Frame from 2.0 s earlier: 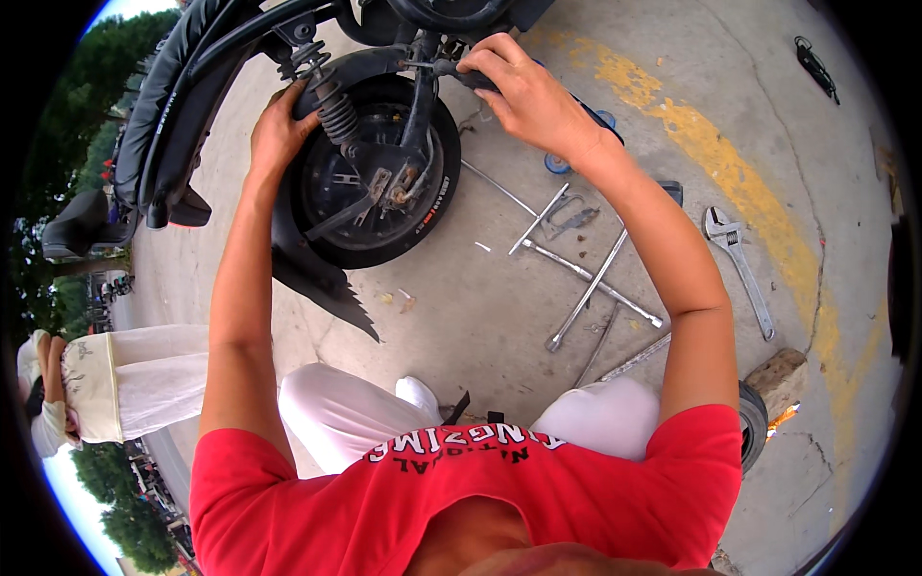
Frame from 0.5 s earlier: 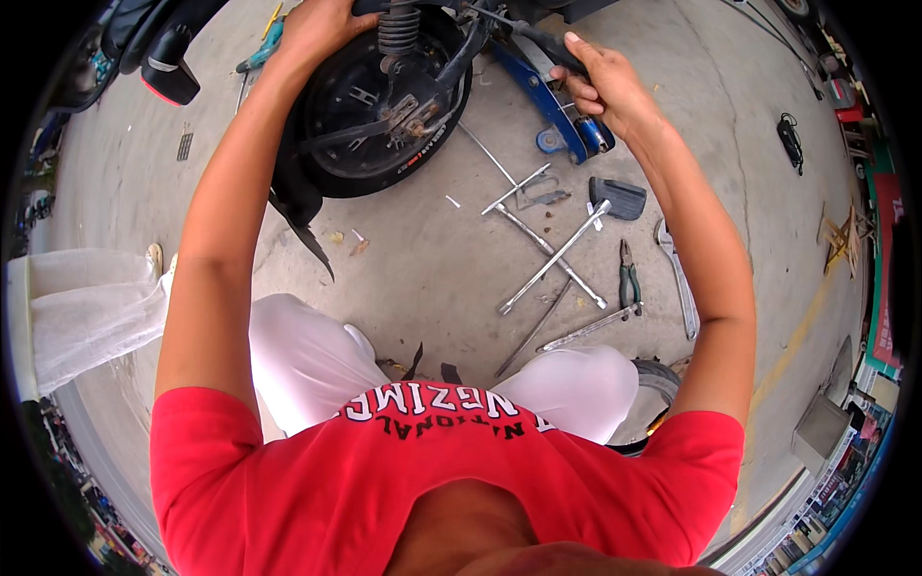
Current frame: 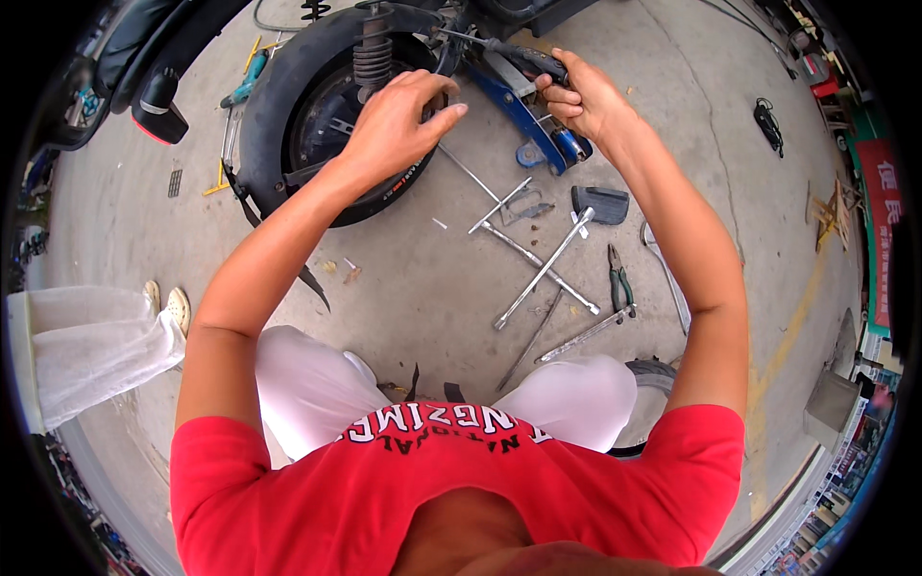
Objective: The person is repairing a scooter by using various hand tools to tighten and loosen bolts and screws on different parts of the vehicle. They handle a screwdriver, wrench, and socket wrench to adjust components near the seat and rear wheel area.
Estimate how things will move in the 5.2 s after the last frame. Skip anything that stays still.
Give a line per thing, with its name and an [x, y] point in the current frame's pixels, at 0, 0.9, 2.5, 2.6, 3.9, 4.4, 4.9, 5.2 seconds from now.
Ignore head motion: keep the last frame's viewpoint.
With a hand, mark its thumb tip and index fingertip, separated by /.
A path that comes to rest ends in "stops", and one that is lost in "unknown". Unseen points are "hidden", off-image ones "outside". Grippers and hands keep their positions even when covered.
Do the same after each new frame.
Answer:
black-handled screwdriver: [504, 50] [503, 50] [495, 56] [497, 56] hidden [632, 248] [583, 269] [543, 244]
flat slotted metal bracket: [524, 206] [524, 206] [524, 206] [524, 206] [524, 206] [524, 206] [531, 210] [468, 210]
left hand: [458, 110]/[451, 92] [494, 29]/[500, 42] [486, 30]/[493, 43] [486, 29]/[493, 41] [449, 22]/[456, 24] [534, 185]/[543, 173] [535, 196]/[542, 184] [457, 199]/[454, 196]
right hand: [551, 55]/[542, 71] [525, 49]/[526, 57] [507, 60]/[521, 65] [504, 64]/[520, 54] [493, 43]/[509, 62] [630, 228]/[627, 239] [566, 269]/[564, 269] [543, 251]/[545, 245]

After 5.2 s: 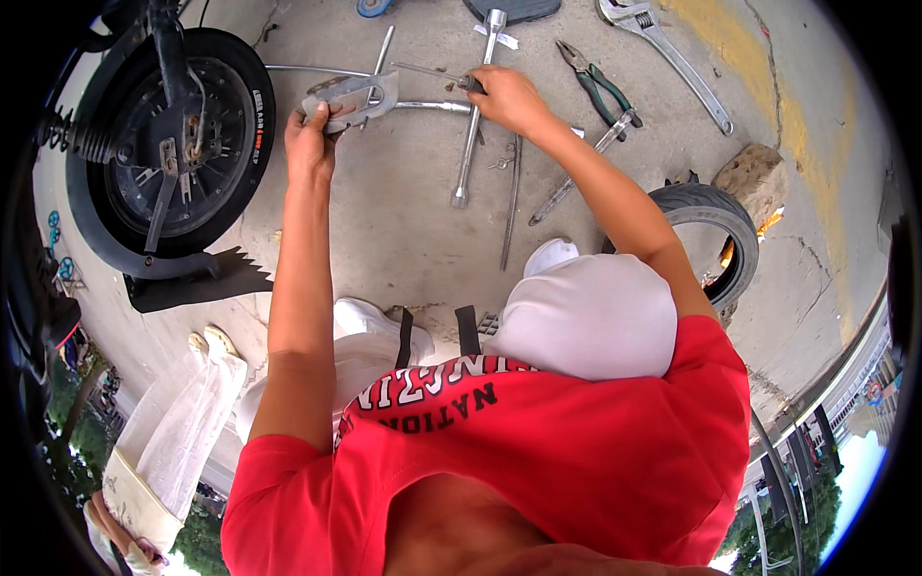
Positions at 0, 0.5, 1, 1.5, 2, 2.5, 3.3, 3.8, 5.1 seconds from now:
black-handled screwdriver: [467, 82] [435, 76] [383, 80] [391, 117] [405, 98] [364, 143] [365, 138] [316, 146] [226, 147]
flat slotted metal bracket: [353, 101] [339, 147] [382, 121] [406, 134] [379, 108] [336, 105] [336, 104] [277, 111] [199, 120]
left hand: [327, 102]/[327, 99] [311, 165]/[320, 151] [352, 122]/[373, 107] [385, 126]/[399, 114] [348, 124]/[361, 103] [307, 129]/[317, 106] [303, 130]/[315, 110] [249, 144]/[257, 124] [194, 142]/[209, 125]
right hand: [470, 91]/[472, 82] [449, 78]/[447, 73] [384, 101]/[384, 85] [410, 114]/[403, 99] [408, 117]/[412, 96] [407, 171]/[390, 137] [404, 160]/[392, 129] [358, 168]/[339, 130] [275, 162]/[236, 138]

